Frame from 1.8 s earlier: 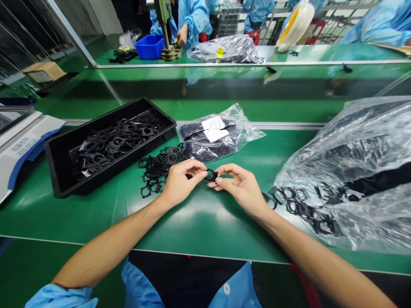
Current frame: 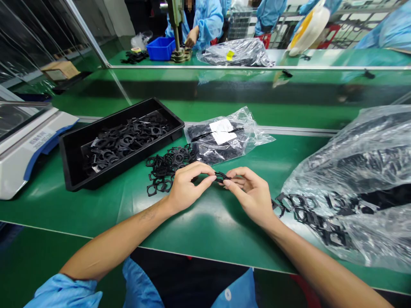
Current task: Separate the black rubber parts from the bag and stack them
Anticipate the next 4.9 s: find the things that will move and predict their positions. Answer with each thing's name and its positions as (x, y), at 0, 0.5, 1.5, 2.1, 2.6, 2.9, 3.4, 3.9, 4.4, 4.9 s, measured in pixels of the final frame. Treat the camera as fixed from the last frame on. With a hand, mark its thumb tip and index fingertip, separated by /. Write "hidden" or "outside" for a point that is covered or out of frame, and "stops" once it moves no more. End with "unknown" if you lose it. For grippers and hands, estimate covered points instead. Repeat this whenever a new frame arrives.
left hand: (214, 175)/(214, 177) (214, 175)/(213, 172) (213, 176)/(218, 175) (215, 182)/(217, 186) (216, 184)/(221, 183) (217, 183)/(221, 184) (216, 183)/(221, 186) (217, 185)/(222, 184) (215, 179)/(218, 180) (222, 179)/(218, 178)
right hand: (223, 180)/(229, 178) (223, 181)/(228, 179) (225, 179)/(227, 174) (227, 182)/(229, 186) (232, 180)/(231, 183) (232, 180)/(231, 184) (231, 179)/(230, 184) (231, 180)/(231, 182) (226, 182)/(230, 187) (225, 181)/(229, 182)

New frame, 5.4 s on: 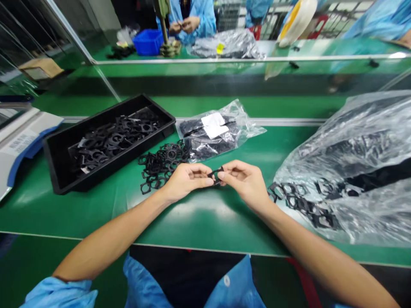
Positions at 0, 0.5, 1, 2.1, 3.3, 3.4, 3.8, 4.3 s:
left hand: (215, 181)/(211, 177) (213, 176)/(210, 173) (213, 173)/(209, 170) (211, 170)/(204, 167) (213, 173)/(209, 168) (214, 172)/(210, 169) (214, 175)/(211, 173) (213, 174)/(208, 172)
right hand: (215, 173)/(221, 172) (216, 173)/(221, 172) (218, 168)/(223, 168) (213, 171)/(214, 173) (215, 172)/(214, 179) (215, 172)/(213, 179) (213, 173)/(213, 178) (214, 173)/(214, 175)

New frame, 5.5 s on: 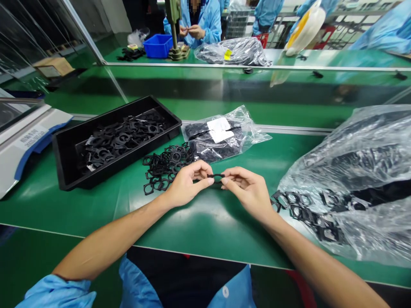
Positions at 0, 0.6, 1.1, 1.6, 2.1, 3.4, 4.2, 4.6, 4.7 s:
black rubber ring part: (217, 180) (215, 180) (217, 178) (216, 176) (131, 118) hidden hidden hidden hidden
left hand: (215, 179)/(210, 177) (208, 179)/(208, 179) (212, 179)/(213, 174) (212, 176)/(213, 175) (132, 118)/(137, 116) (218, 188)/(224, 188) (216, 186)/(220, 186) stops
right hand: (220, 176)/(222, 177) (218, 184)/(216, 173) (221, 178)/(224, 176) (219, 177)/(222, 176) (216, 185)/(213, 189) (381, 128)/(370, 145) (339, 171)/(346, 159) (334, 169)/(352, 155) (335, 171)/(351, 157)

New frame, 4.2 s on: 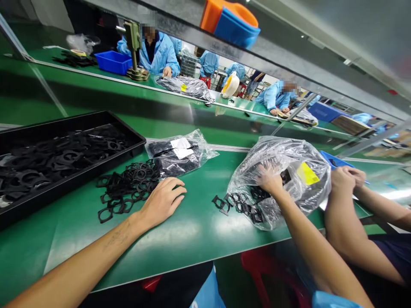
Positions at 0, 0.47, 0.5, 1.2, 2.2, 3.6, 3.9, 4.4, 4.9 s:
handful of black rubber parts: hidden (261, 187) (262, 188) (259, 190) (233, 197) (217, 187) (218, 187) (218, 191) (225, 186)
black rubber frame part: hidden hidden hidden hidden hidden hidden hidden (216, 179) (182, 181)
left hand: (181, 194)/(185, 194) (181, 195)/(184, 195) (181, 195)/(184, 195) (182, 195)/(185, 196) (181, 195)/(185, 196) (182, 194)/(184, 196) (182, 195)/(185, 196) (182, 195)/(185, 196) (179, 183)/(179, 179)
right hand: (256, 172)/(258, 165) (253, 172)/(260, 162) (254, 173)/(260, 163) (251, 176)/(258, 169) (221, 194)/(224, 182) (214, 188)/(217, 177) (216, 183)/(213, 179) (219, 179)/(216, 180) (183, 187)/(187, 184)

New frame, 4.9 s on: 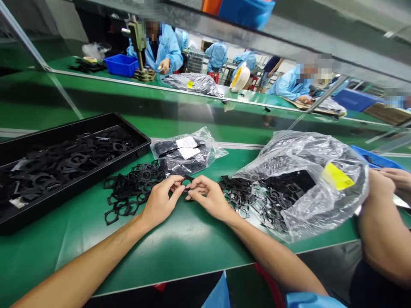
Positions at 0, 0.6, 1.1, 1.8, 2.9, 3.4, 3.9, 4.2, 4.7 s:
black rubber frame part: (187, 184) (189, 186) (189, 187) (188, 189) (190, 194) (190, 190) (187, 191) (189, 192) (191, 193)
thin black rubber ring: hidden hidden (161, 188) (183, 188) (189, 193) (189, 189) (186, 190) (189, 191) (190, 193)
left hand: (184, 185)/(185, 181) (167, 165)/(170, 168) (164, 189)/(165, 186) (183, 182)/(183, 184) (186, 190)/(187, 190) (184, 187)/(184, 187) (183, 190)/(181, 188) (184, 191)/(180, 188) (185, 193)/(183, 191)
right hand: (188, 190)/(193, 187) (191, 184)/(195, 187) (191, 183)/(195, 184) (189, 188)/(192, 186) (190, 192)/(194, 196) (192, 190)/(195, 195) (192, 193)/(193, 194) (192, 193)/(193, 193) (193, 191)/(197, 194)

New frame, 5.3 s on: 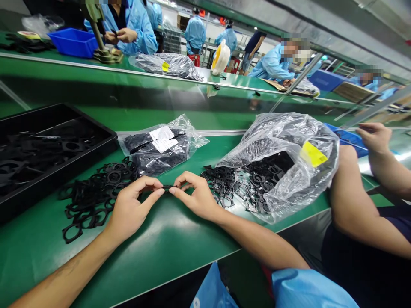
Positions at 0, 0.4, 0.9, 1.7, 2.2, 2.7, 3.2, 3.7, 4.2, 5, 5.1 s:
left hand: (162, 188)/(160, 187) (162, 190)/(160, 189) (163, 189)/(158, 192) (161, 191)/(169, 188) (159, 184)/(163, 182) (157, 184)/(160, 185) (156, 184)/(159, 187) (159, 184)/(159, 186) stops
right hand: (168, 188)/(175, 189) (168, 188)/(176, 191) (165, 191)/(172, 191) (173, 178)/(178, 184) (174, 183)/(172, 183) (175, 181)/(173, 184) (175, 184)/(170, 189) (173, 184)/(170, 186) (167, 181)/(172, 180) stops

